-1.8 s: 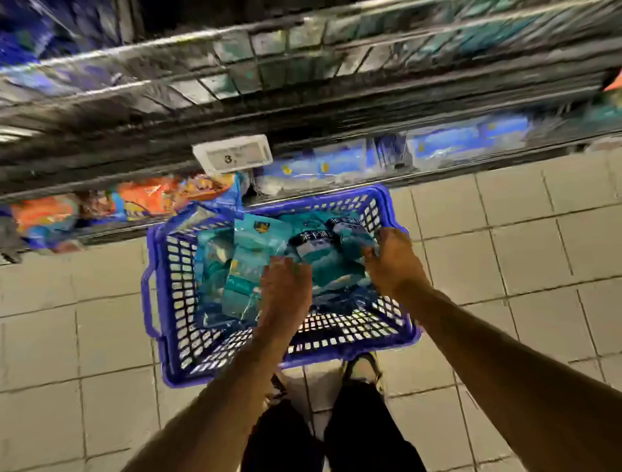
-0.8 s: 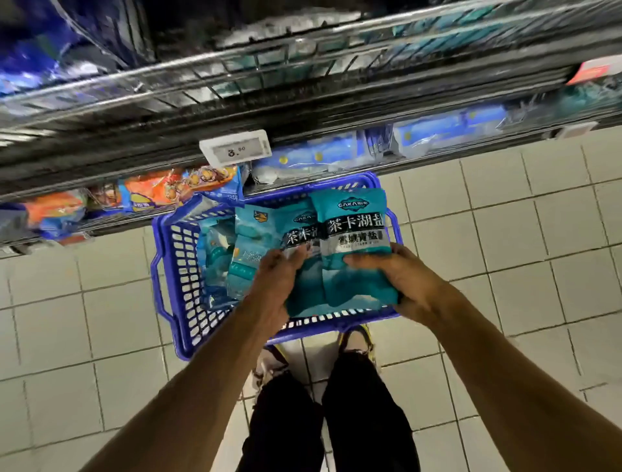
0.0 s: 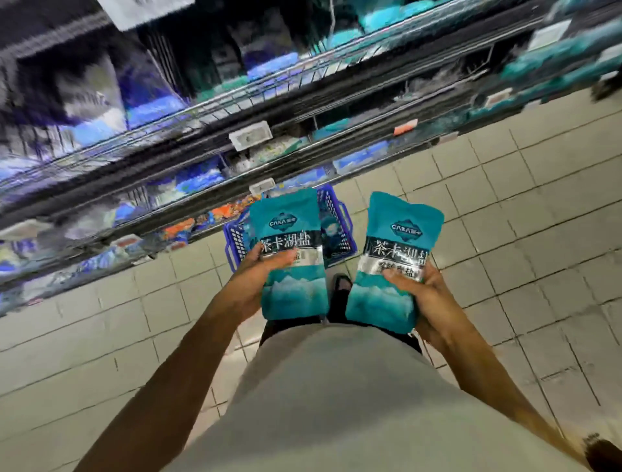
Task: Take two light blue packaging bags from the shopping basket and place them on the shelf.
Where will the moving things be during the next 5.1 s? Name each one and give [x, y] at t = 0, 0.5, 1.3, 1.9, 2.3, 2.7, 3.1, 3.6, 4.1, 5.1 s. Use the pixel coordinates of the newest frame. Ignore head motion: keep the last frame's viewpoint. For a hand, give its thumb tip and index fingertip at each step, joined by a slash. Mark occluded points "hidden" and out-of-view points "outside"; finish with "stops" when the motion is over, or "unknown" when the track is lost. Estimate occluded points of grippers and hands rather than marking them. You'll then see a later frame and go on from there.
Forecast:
teal CAKA salt bag: [290, 255] [379, 259] [619, 267] outside outside outside outside outside outside outside
teal CAKA salt bag: [394, 261] [482, 374] outside outside outside outside outside hidden outside hidden
left hand: [295, 257]/[291, 242] [392, 263]/[387, 255] outside/[621, 258] outside outside outside outside unknown
right hand: [383, 273]/[384, 252] [499, 368]/[483, 354] outside outside outside outside outside unknown

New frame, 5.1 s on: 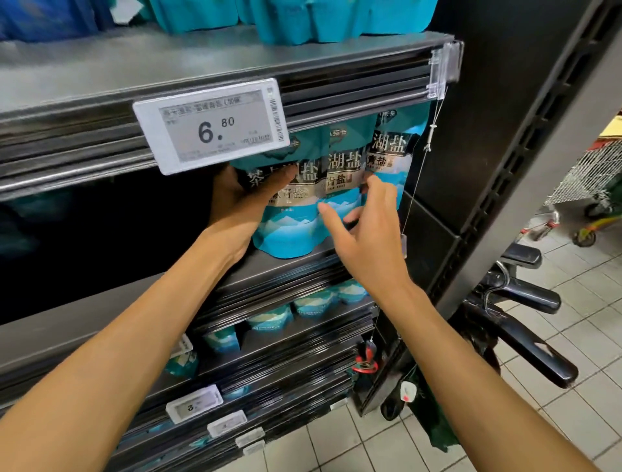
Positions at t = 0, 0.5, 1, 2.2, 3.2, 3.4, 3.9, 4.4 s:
left hand: [293, 172]/[273, 154] [286, 182]/[271, 163] [264, 200]/[252, 186] outside outside outside unknown
right hand: [323, 205]/[358, 180] [357, 211]/[372, 191] [356, 234]/[358, 222] outside outside outside outside outside

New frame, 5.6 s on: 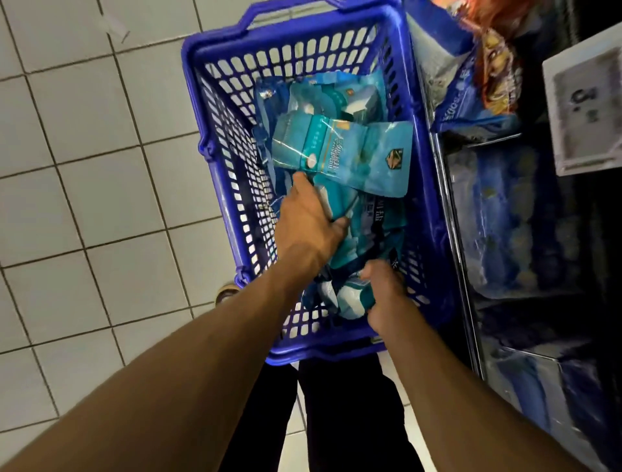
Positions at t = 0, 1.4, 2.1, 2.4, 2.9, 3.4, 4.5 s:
teal CAKA salt bag: [355, 222] [345, 238] [283, 301] outside hidden hidden hidden
teal CAKA salt bag: [362, 280] [366, 279] [358, 330] hidden hidden hidden hidden
left hand: [350, 218]/[315, 188] [336, 275]/[316, 241] [278, 339]/[280, 302] outside unknown
right hand: [362, 271]/[365, 269] [380, 252]/[361, 274] [327, 340]/[355, 308] outside/[313, 388] unknown

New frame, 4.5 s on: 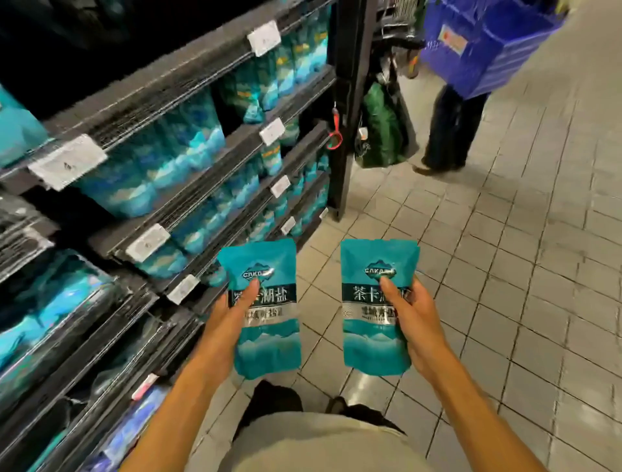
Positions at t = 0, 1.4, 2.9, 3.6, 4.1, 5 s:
teal CAKA salt bag: [264, 307] outside outside outside hidden hidden
teal CAKA salt bag: [377, 306] outside outside outside hidden hidden
left hand: [262, 285]/[259, 282] outside outside [240, 5]/[241, 5] [280, 196]/[284, 188] [384, 401]/[373, 393]
right hand: [382, 282]/[380, 273] outside outside [289, 16]/[301, 34] [305, 144]/[315, 145] [291, 338]/[300, 333]

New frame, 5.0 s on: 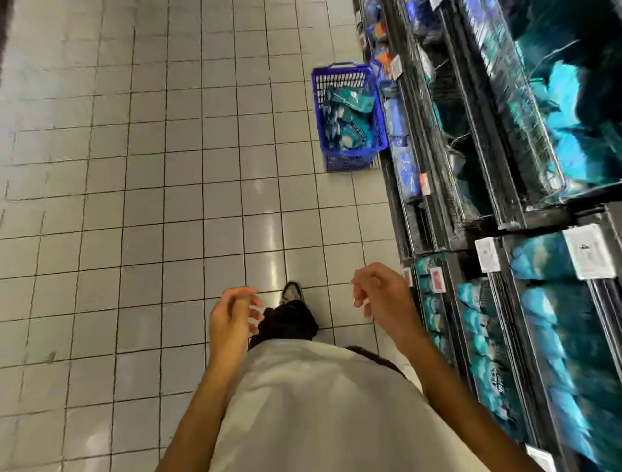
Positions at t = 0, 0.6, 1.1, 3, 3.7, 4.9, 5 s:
light blue glossy lake salt bag: [352, 99] [352, 99] [352, 99] [340, 101] outside [413, 85] [415, 117]
teal CAKA salt bag: [354, 134] [354, 134] [354, 134] [353, 119] outside [381, 74] [369, 124]
left hand: [244, 297]/[256, 296] [313, 116]/[323, 126] [274, 45]/[285, 49] [338, 95]/[340, 98] outside [453, 23]/[432, 64] [458, 55]/[438, 99]
right hand: [356, 278]/[353, 287] [422, 175]/[416, 179] [361, 45]/[359, 40] [348, 119]/[352, 126] outside [380, 84]/[389, 96] [372, 134]/[380, 147]

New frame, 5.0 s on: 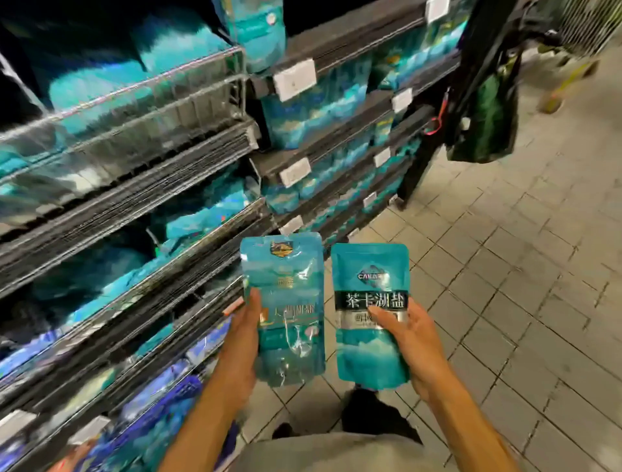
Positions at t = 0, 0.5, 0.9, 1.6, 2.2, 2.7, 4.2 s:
light blue glossy lake salt bag: [285, 308] [385, 192] [382, 94] outside outside outside [252, 24]
teal CAKA salt bag: [371, 314] [425, 228] [415, 144] [376, 12] [382, 19] [393, 23] [393, 23]
left hand: [255, 289]/[276, 292] [394, 169]/[388, 177] [409, 64]/[393, 67] outside outside outside [298, 68]/[294, 62]
right hand: [369, 311]/[373, 298] [471, 193]/[472, 186] [457, 82]/[456, 76] outside outside outside [276, 14]/[286, 12]

